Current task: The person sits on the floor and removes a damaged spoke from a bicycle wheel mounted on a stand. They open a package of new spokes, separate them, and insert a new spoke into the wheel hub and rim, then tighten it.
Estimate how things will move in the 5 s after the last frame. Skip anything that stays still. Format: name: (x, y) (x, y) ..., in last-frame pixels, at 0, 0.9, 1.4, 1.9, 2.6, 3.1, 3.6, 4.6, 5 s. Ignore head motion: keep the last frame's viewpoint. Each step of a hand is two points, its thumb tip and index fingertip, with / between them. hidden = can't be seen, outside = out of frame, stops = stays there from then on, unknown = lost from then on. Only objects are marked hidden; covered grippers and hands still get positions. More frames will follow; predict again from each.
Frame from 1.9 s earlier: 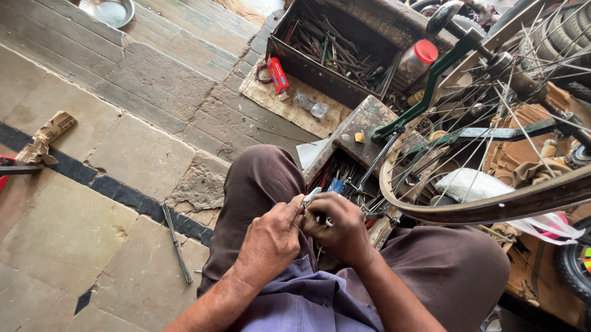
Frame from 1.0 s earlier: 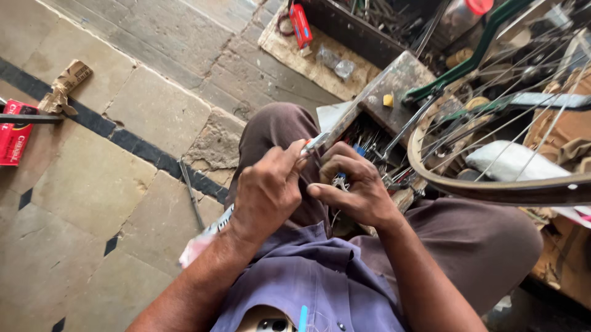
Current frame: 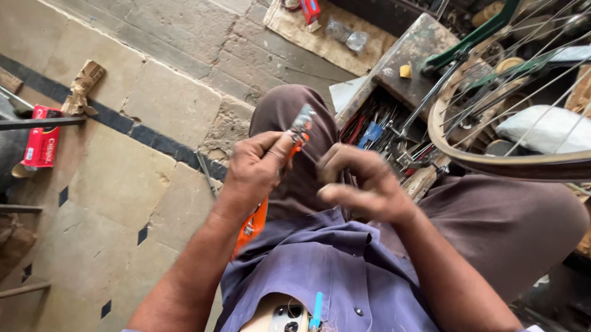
orange and white spoke packet: (266, 189) (279, 185) (273, 181) (282, 185) (294, 196) (283, 199) (239, 186) (299, 193) (288, 191)
few shiny new spokes: hidden hidden hidden hidden hidden hidden (398, 148) (347, 169) (359, 144)
left hand: (292, 138)/(298, 154) (312, 169)/(317, 162) (284, 143)/(293, 157) (294, 148)/(302, 139) (309, 161)/(321, 168) (310, 170)/(310, 171) (266, 160)/(269, 159) (326, 174)/(330, 173) (312, 175)/(315, 173)
right hand: (341, 178)/(340, 172) (367, 164)/(340, 110) (338, 168)/(333, 160) (355, 143)/(359, 121) (346, 156)/(338, 147) (362, 128)/(352, 130) (453, 122)/(438, 105) (351, 140)/(344, 135) (349, 135)/(343, 135)

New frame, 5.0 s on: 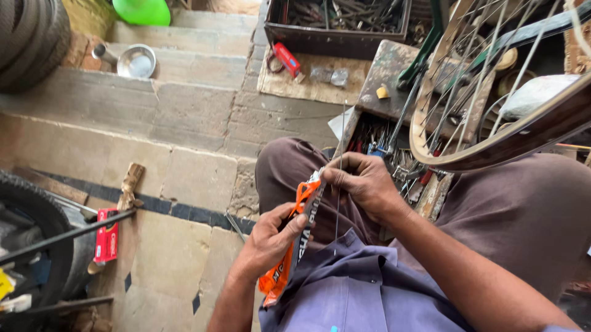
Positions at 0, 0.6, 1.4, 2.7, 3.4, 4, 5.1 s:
orange and white spoke packet: (290, 238) (284, 239) (255, 245) (176, 236) (182, 229) (201, 226) (246, 223)
few shiny new spokes: (340, 177) (344, 171) (331, 169) (292, 222) (282, 221) (313, 168) outside
left hand: (305, 218)/(311, 214) (297, 222)/(303, 225) (274, 224)/(275, 230) (175, 217)/(182, 210) (177, 205)/(192, 210) (208, 198)/(208, 180) (264, 194)/(268, 187)
right hand: (327, 172)/(324, 174) (336, 158)/(333, 158) (334, 156)/(322, 157) (321, 196)/(319, 199) (315, 211)/(312, 223) (314, 179)/(316, 168) outside

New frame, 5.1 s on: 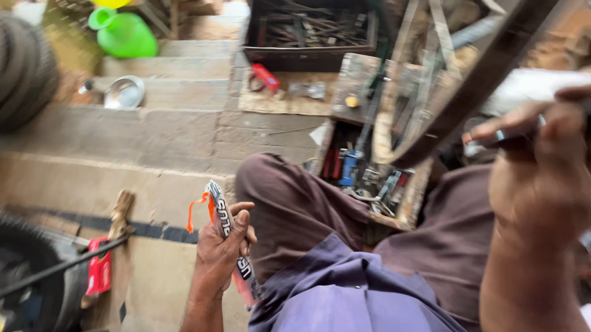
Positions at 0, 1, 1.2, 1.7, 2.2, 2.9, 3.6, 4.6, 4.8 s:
orange and white spoke packet: (231, 244) (264, 244) (264, 245) (263, 246) (261, 241) (259, 239) (255, 231) (243, 224) (243, 224)
few shiny new spokes: (517, 134) (431, 82) (433, 78) (427, 79) (439, 73) (432, 74) (421, 61) (409, 54) (403, 55)
left hand: (245, 215)/(251, 208) (285, 207)/(284, 210) (282, 207)/(283, 210) (282, 210)/(282, 212) (281, 206)/(281, 208) (280, 205)/(280, 206) (275, 206)/(276, 207) (264, 211)/(265, 211) (265, 210)/(264, 211)
right hand: (534, 127)/(523, 117) (405, 128)/(394, 118) (405, 129)/(396, 118) (401, 130)/(393, 119) (408, 122)/(402, 109) (401, 122)/(400, 111) (392, 121)/(397, 108) (386, 119)/(392, 111) (384, 116)/(389, 113)

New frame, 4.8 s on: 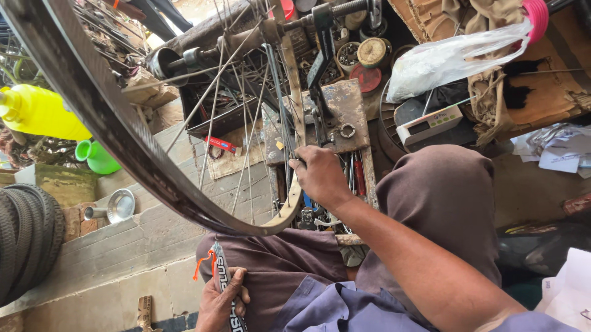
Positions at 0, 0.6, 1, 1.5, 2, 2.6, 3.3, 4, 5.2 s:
orange and white spoke packet: (225, 293) (225, 291) (225, 291) (225, 292) (226, 295) (227, 296) outside outside outside
few shiny new spokes: (282, 111) (281, 108) (281, 106) (284, 107) (285, 109) (286, 107) (238, 144) (144, 218) (172, 223)
left hand: (240, 273)/(243, 273) (240, 273)/(242, 274) (241, 271)/(243, 272) (241, 271)/(244, 271) (241, 273)/(244, 273) (232, 272)/(243, 263) (179, 292)/(196, 277) (218, 321)/(236, 290) (219, 317)/(247, 302)
right hand: (291, 161)/(296, 156) (290, 161)/(297, 160) (292, 160)/(299, 161) (292, 162)/(300, 163) (292, 163)/(298, 162) (289, 162)/(295, 163) (355, 123)/(353, 117) (175, 285)/(172, 262) (211, 290)/(208, 277)

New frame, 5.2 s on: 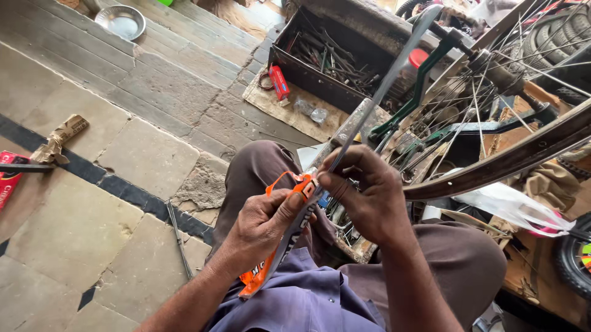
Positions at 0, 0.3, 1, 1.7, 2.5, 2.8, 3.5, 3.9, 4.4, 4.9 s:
orange and white spoke packet: (282, 235) (274, 237) (272, 236) (136, 186) (154, 279) (149, 278) stops
few shiny new spokes: (374, 103) (377, 122) hidden hidden hidden hidden hidden hidden hidden hidden
tied bundle of dark spokes: (179, 242) (179, 242) (179, 242) (179, 242) (179, 242) (179, 242) (176, 227) (174, 216) (199, 146) (218, 131)
left hand: (297, 200)/(313, 211) (307, 214)/(315, 207) (298, 208)/(304, 206) (155, 181)/(159, 170) (137, 242)/(109, 256) (185, 227)/(168, 226) (214, 252)/(194, 249) (191, 237)/(181, 234) (230, 166)/(227, 149) (279, 166)/(273, 154)
right hand: (323, 177)/(331, 166) (314, 199)/(318, 183) (303, 218)/(300, 167) (311, 219)/(308, 180) (315, 229)/(310, 208) (326, 231)/(323, 214) (331, 234)/(328, 220) (330, 234)/(326, 218) (316, 228)/(312, 209) (354, 198)/(348, 177)

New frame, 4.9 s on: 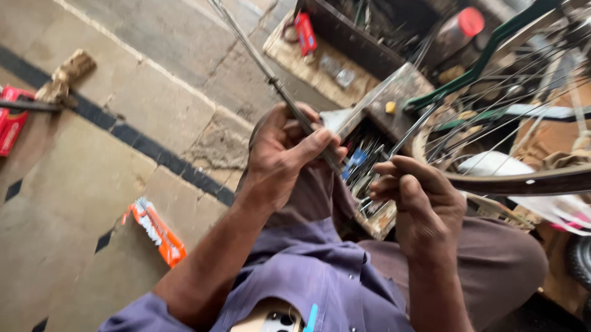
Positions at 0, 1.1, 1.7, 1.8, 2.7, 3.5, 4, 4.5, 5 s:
tied bundle of dark spokes: (275, 85) (292, 103) (303, 101) (303, 100) (293, 107) (321, 116) (376, 137) (401, 166) (388, 173)
left hand: (322, 134)/(313, 119) (330, 146)/(321, 139) (332, 154)/(325, 136) (331, 151)/(326, 124) (319, 144)/(314, 134) (329, 156)/(327, 141) (342, 182)/(350, 168) (332, 196)/(343, 181) (320, 199)/(329, 188)
right hand: (408, 183)/(400, 157) (337, 193)/(348, 184) (338, 193)/(339, 191) (342, 192)/(341, 190) (342, 191)/(338, 182) (333, 200)/(332, 196) (373, 184)/(372, 177) (487, 145)/(556, 113) (539, 127)/(552, 100)

